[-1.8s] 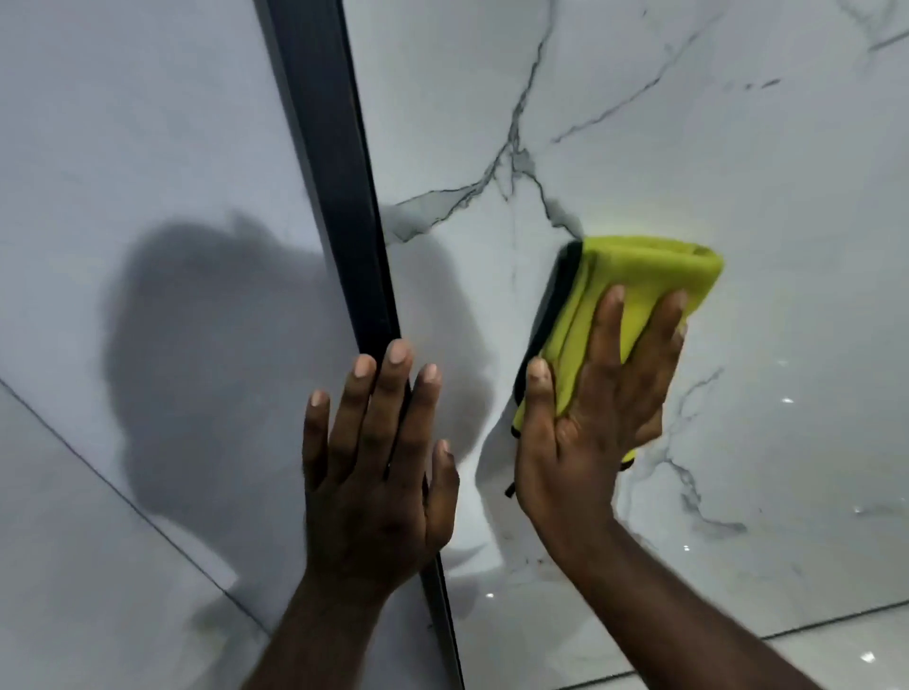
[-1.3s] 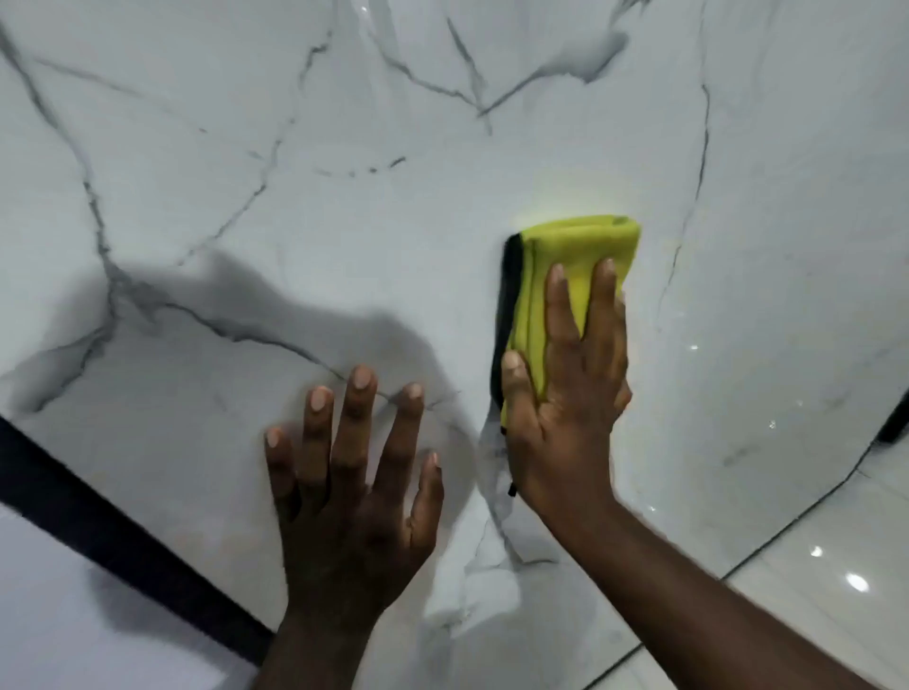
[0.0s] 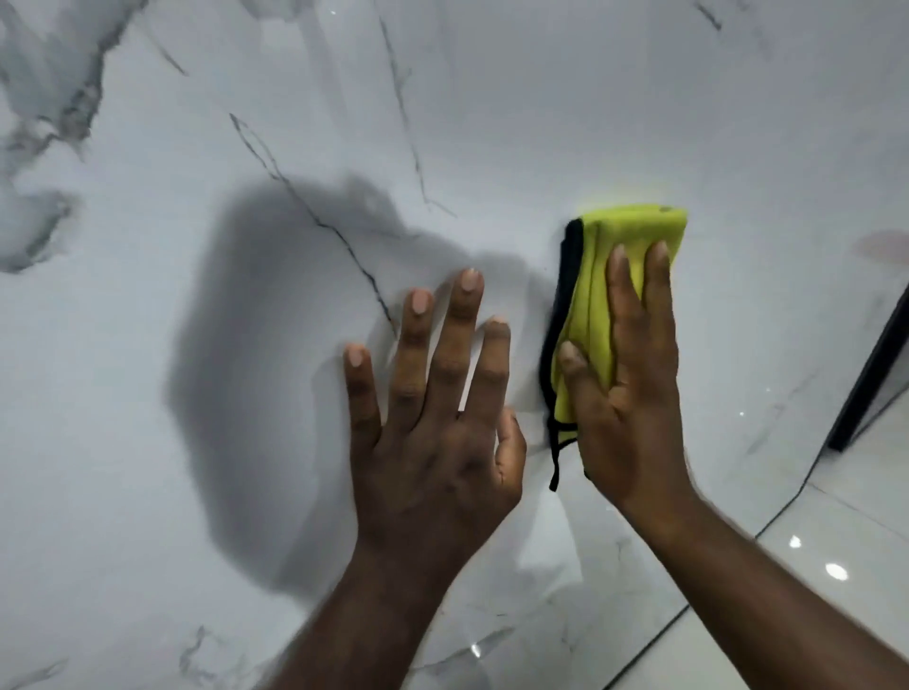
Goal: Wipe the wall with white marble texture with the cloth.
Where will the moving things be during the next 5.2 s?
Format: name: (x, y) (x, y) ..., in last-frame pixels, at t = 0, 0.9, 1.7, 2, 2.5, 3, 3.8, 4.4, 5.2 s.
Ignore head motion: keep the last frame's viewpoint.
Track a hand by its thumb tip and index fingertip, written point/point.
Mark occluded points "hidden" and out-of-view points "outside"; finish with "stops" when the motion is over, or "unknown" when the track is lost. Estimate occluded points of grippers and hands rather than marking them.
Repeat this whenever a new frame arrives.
yellow cloth with black trim: (611, 313) (780, 244) (882, 142) outside outside outside outside outside outside
left hand: (486, 399)/(480, 318) (684, 284)/(701, 201) (799, 194)/(830, 111) (850, 161)/(885, 80) (897, 138)/outside outside outside stops
right hand: (574, 342)/(623, 262) (753, 272)/(802, 196) (847, 176)/outside outside outside outside outside outside outside

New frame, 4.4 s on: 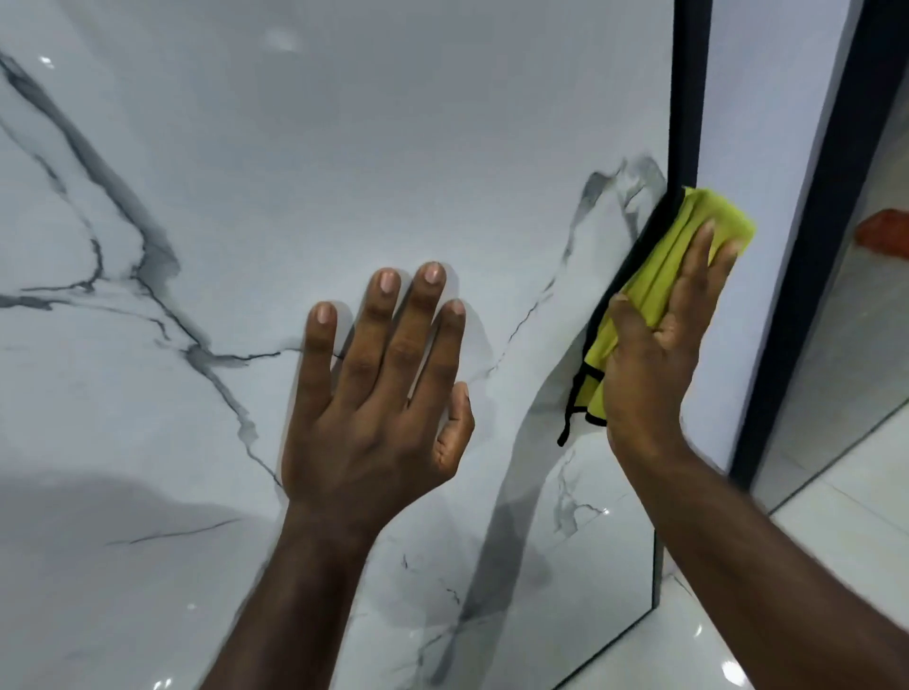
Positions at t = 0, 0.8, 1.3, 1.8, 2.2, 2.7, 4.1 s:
yellow cloth with black trim: (656, 292) (634, 400) (631, 460) (603, 510) (583, 519) (574, 525) (492, 519)
left hand: (434, 372)/(425, 294) (438, 376)/(432, 298) (472, 423)/(496, 364) (467, 423)/(487, 368) (465, 422)/(485, 368) (473, 422)/(496, 364) (316, 535)/(328, 466)
right hand: (613, 305)/(697, 237) (628, 382)/(698, 346) (632, 461)/(679, 436) (613, 485)/(656, 468) (581, 511)/(635, 486) (570, 507)/(628, 479) (487, 494)/(542, 463)

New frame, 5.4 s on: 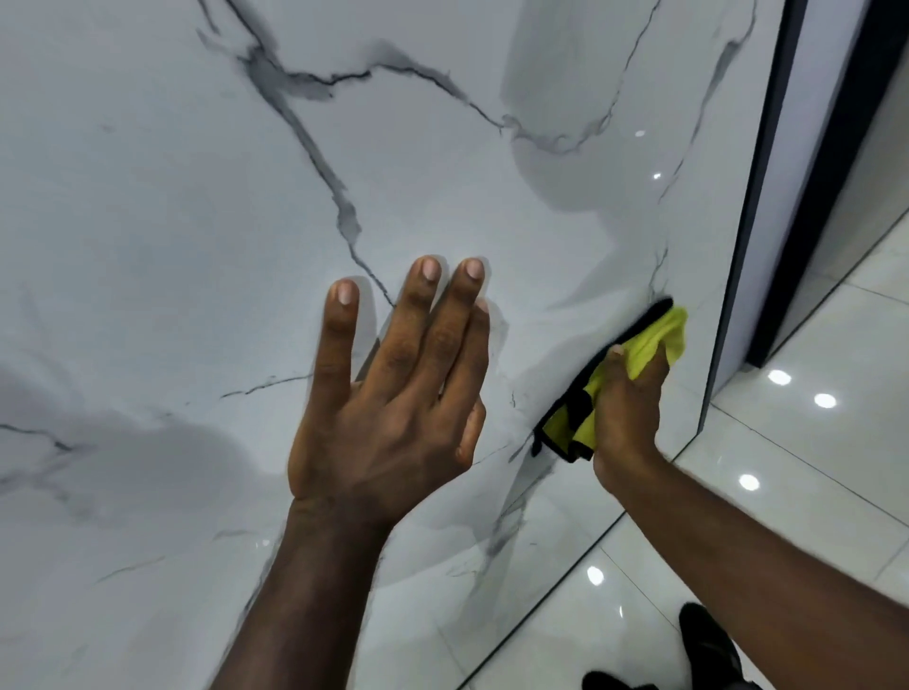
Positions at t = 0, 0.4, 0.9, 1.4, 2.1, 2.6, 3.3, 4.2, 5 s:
yellow cloth with black trim: (614, 377) (533, 286) (417, 322) (329, 395) (561, 394) (568, 445) (439, 425) (199, 514) (512, 509)
left hand: (444, 364)/(464, 297) (401, 403)/(395, 330) (181, 551)/(150, 477) (175, 572)/(169, 499) (412, 450)/(422, 401) (421, 436)/(425, 395) (103, 603)/(18, 533) (45, 686)/(18, 619) (300, 566)/(293, 527)
right hand: (621, 345)/(665, 328) (521, 308)/(566, 236) (379, 323)/(447, 226) (340, 435)/(346, 364) (559, 414)/(601, 376) (565, 437)/(611, 410) (419, 417)/(469, 346) (240, 552)/(189, 519) (512, 501)/(554, 469)

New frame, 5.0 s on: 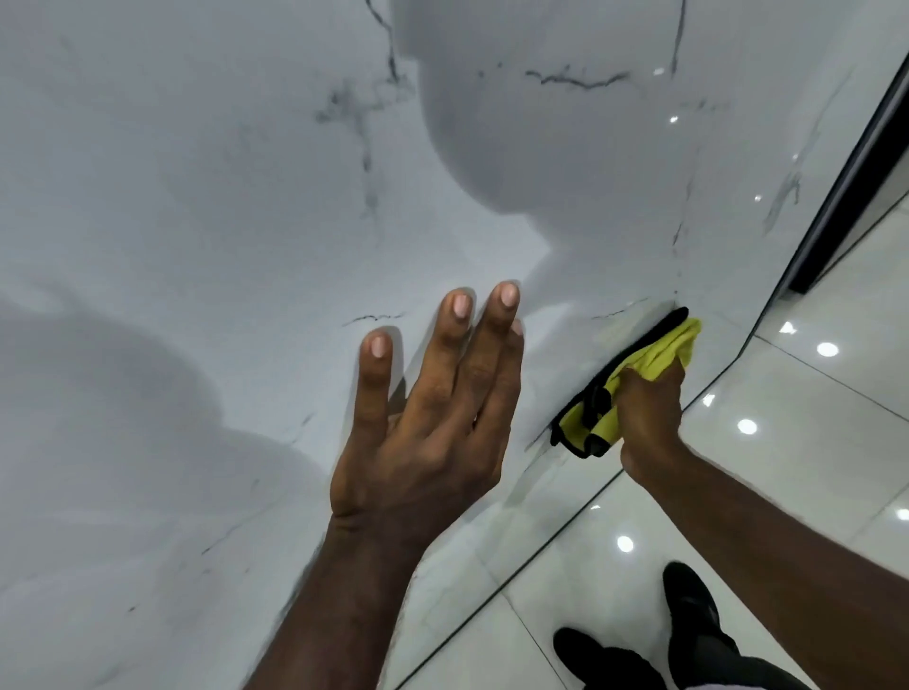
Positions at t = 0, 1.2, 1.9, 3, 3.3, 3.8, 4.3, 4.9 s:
yellow cloth with black trim: (625, 381) (411, 376) (407, 429) (539, 464) (480, 480) (36, 638) (315, 558) (478, 529)
left hand: (481, 383)/(501, 321) (37, 669)/outside (100, 636)/(14, 574) (354, 505)/(352, 454) (261, 589)/(216, 534) outside outside (213, 657)/(194, 630)
right hand: (629, 370)/(671, 340) (370, 384)/(450, 268) (367, 410)/(420, 336) (540, 450)/(582, 414) (459, 467)/(528, 413) (151, 655)/outside (302, 567)/(312, 524) (475, 524)/(520, 491)

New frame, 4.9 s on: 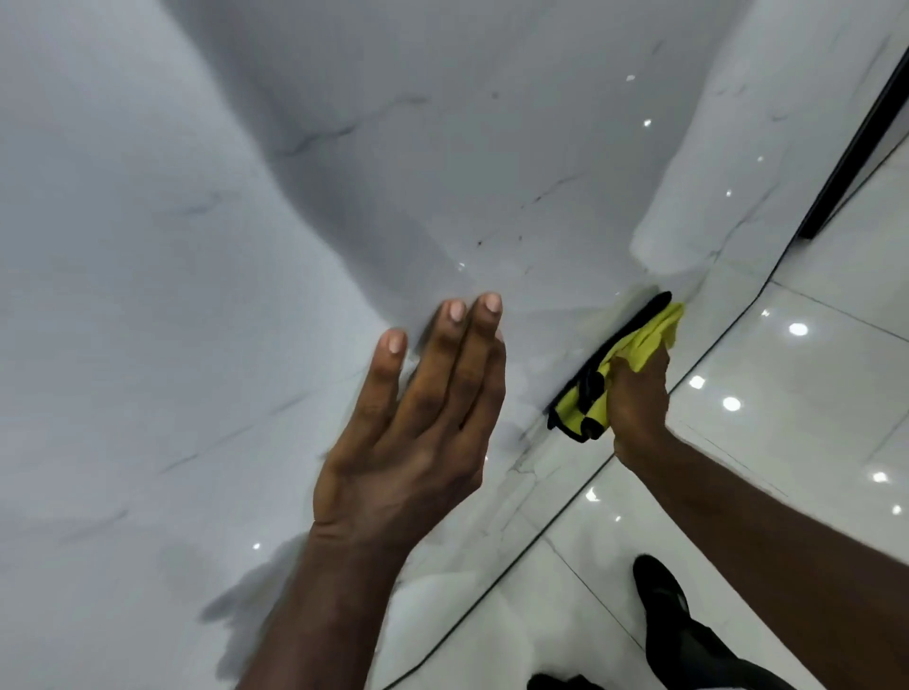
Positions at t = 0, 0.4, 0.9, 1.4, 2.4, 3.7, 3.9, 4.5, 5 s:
yellow cloth with black trim: (616, 366) (605, 340) (283, 405) (401, 393) (156, 533) (311, 545) outside (409, 572) (331, 624)
left hand: (460, 395)/(483, 324) (438, 420)/(440, 340) (101, 638)/outside (182, 628)/(114, 561) outside outside outside outside outside
right hand: (618, 355)/(659, 324) (598, 344)/(652, 295) (330, 462)/(283, 395) (413, 437)/(445, 375) (225, 594)/(123, 577) (299, 572)/(335, 521) outside (400, 579)/(457, 543) (311, 621)/(374, 569)

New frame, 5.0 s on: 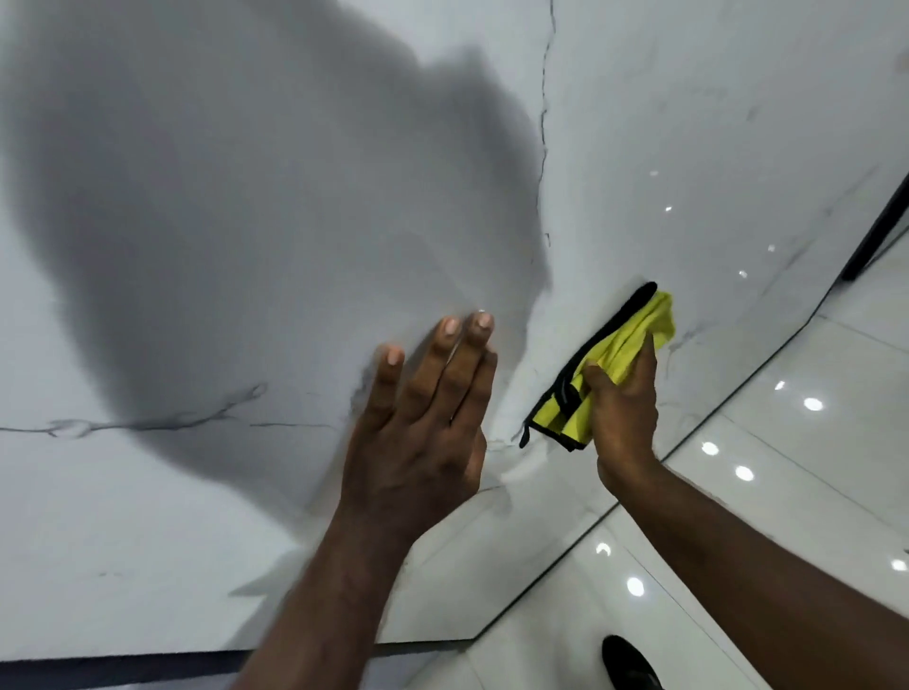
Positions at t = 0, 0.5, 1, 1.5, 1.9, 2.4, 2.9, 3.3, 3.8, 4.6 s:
yellow cloth with black trim: (602, 366) (251, 365) (548, 429) (499, 417) (201, 452) (476, 512) (346, 498) (68, 621) (351, 623) (292, 565)
left hand: (451, 402)/(468, 334) (211, 528)/(128, 476) (357, 485)/(361, 426) (307, 514)/(287, 455) (139, 605)/(59, 557) (209, 573)/(132, 540) (107, 611)/(17, 599) outside outside/(180, 656) (176, 660)/(82, 614)
right hand: (594, 354)/(649, 317) (270, 444)/(268, 359) (539, 433)/(586, 408) (485, 419)/(544, 375) (204, 505)/(206, 425) (468, 511)/(516, 487) (325, 537)/(374, 474) (127, 664)/(12, 649) (348, 663)/(347, 632) (293, 629)/(286, 578)

